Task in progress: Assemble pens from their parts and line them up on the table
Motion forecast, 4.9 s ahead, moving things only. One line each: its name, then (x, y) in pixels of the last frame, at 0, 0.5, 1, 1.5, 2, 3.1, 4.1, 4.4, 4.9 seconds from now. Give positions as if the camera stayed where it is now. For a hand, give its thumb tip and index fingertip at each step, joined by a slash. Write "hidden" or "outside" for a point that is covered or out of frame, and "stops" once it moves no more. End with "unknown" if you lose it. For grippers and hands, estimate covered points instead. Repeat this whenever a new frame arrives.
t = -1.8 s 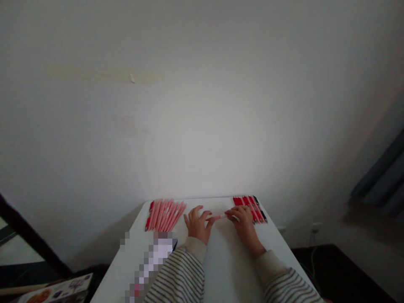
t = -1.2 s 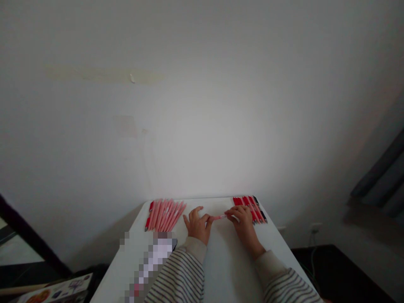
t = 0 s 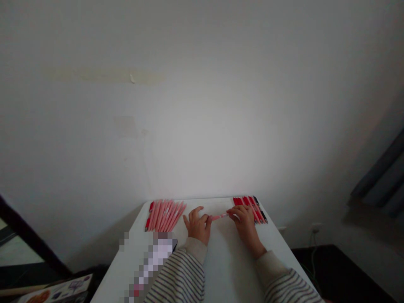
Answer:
pink pen barrel with clip: (227, 215) (230, 210) (231, 211) (231, 211) (231, 211) (221, 220) (223, 222) (223, 222) (225, 219)
pink pen grip section: (211, 219) (210, 216) (209, 215) (202, 211) (200, 216) (200, 216) hidden hidden hidden
white pen refill: hidden (220, 213) (218, 210) (205, 207) (201, 210) stops
left hand: (209, 217)/(210, 221) (206, 216)/(207, 219) (205, 214)/(205, 218) (198, 212)/(197, 215) (198, 216)/(194, 218) (213, 223)/(213, 221) (213, 227)/(215, 225) (212, 226)/(214, 223) (207, 223)/(209, 222)
right hand: (231, 212)/(227, 212) (235, 211)/(231, 209) (235, 211)/(232, 209) (235, 211)/(232, 209) (234, 211)/(231, 210) (226, 219)/(222, 217) (225, 220)/(225, 219) (226, 220)/(225, 218) (229, 217)/(228, 216)

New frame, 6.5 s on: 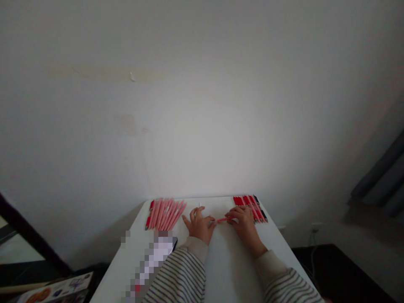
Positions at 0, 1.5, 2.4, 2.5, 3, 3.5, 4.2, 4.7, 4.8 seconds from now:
left hand: (214, 225)/(215, 222) (215, 225)/(216, 223) (214, 225)/(215, 223) (213, 225)/(215, 223) (214, 222)/(214, 221) (213, 222)/(213, 221) (204, 218)/(204, 214) (206, 220)/(205, 217) (207, 221)/(207, 219)
right hand: (228, 218)/(225, 217) (231, 215)/(227, 211) (230, 214)/(229, 212) (231, 214)/(230, 211) (232, 214)/(229, 212) (232, 215)/(228, 215) (229, 217)/(224, 218) (225, 212)/(218, 212) (223, 211)/(217, 212)

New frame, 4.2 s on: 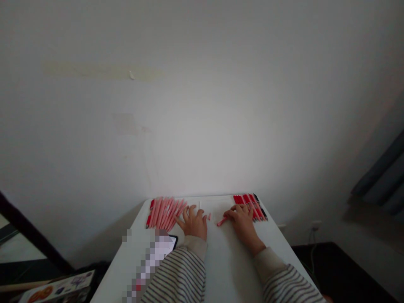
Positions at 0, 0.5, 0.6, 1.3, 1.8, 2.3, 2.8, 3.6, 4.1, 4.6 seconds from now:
pink pen grip section: hidden hidden hidden hidden hidden hidden hidden (201, 215) (207, 214) (210, 216)
white pen refill: (200, 206) (200, 206) (200, 206) (200, 206) (200, 206) (200, 206) (200, 206) (201, 208) (213, 209) (219, 214)
left hand: (204, 217)/(204, 213) (206, 219)/(206, 215) (208, 219)/(208, 217) (209, 219)/(209, 217) (210, 220)/(211, 218) (213, 221)/(213, 219) (213, 220)/(213, 218) (201, 215)/(199, 217) (205, 214)/(205, 215) (209, 216)/(210, 215)
right hand: (229, 215)/(224, 216) (225, 211)/(218, 211) (224, 210)/(217, 211) (219, 214)/(216, 211) (217, 217)/(215, 214) (220, 216)/(217, 213) (220, 216)/(217, 213) (232, 215)/(227, 211) (231, 213)/(226, 207) (227, 214)/(224, 213)

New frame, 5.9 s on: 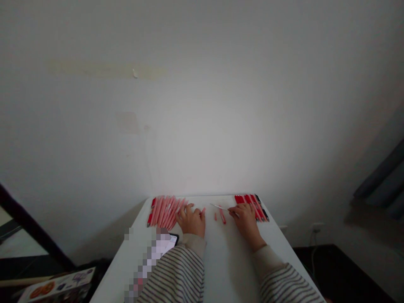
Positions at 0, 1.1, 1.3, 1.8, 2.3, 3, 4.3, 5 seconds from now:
left hand: (202, 211)/(201, 214) (201, 212)/(198, 213) (202, 214)/(199, 213) (208, 215)/(209, 210) (205, 216)/(207, 215) (204, 216)/(205, 216) (203, 216)/(204, 216) (212, 218)/(212, 215)

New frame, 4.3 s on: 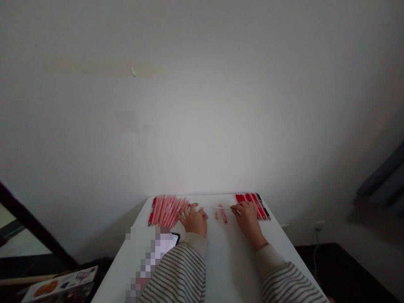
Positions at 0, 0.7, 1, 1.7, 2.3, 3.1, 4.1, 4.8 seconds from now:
white pen refill: (222, 208) (219, 213) (218, 213) (209, 212) stops
left hand: (204, 215)/(205, 215) (213, 217)/(213, 214) (212, 217)/(213, 216) (208, 219)/(209, 217) (210, 220)/(208, 219) (209, 222)/(199, 208) stops
right hand: (234, 210)/(231, 209) (231, 210)/(228, 209) (231, 210)/(227, 208) (234, 209)/(231, 205) (234, 209)/(230, 206) (231, 217)/(224, 209) (227, 216)/(223, 209) (222, 215)/(218, 210)

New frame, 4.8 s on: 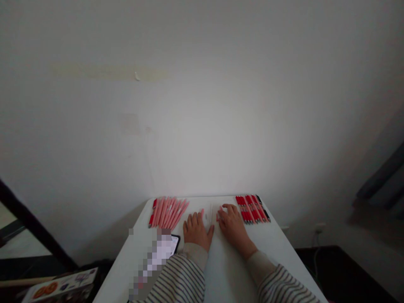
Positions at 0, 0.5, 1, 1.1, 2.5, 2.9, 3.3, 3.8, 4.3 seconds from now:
left hand: (210, 225)/(200, 212) (210, 226)/(201, 211) (210, 225)/(203, 211) (212, 225)/(209, 213) (216, 222)/(218, 221) stops
right hand: (222, 218)/(218, 213) (227, 214)/(223, 208) (233, 218)/(229, 213) (232, 218)/(229, 215) (230, 215)/(230, 217) (228, 216)/(228, 218) stops

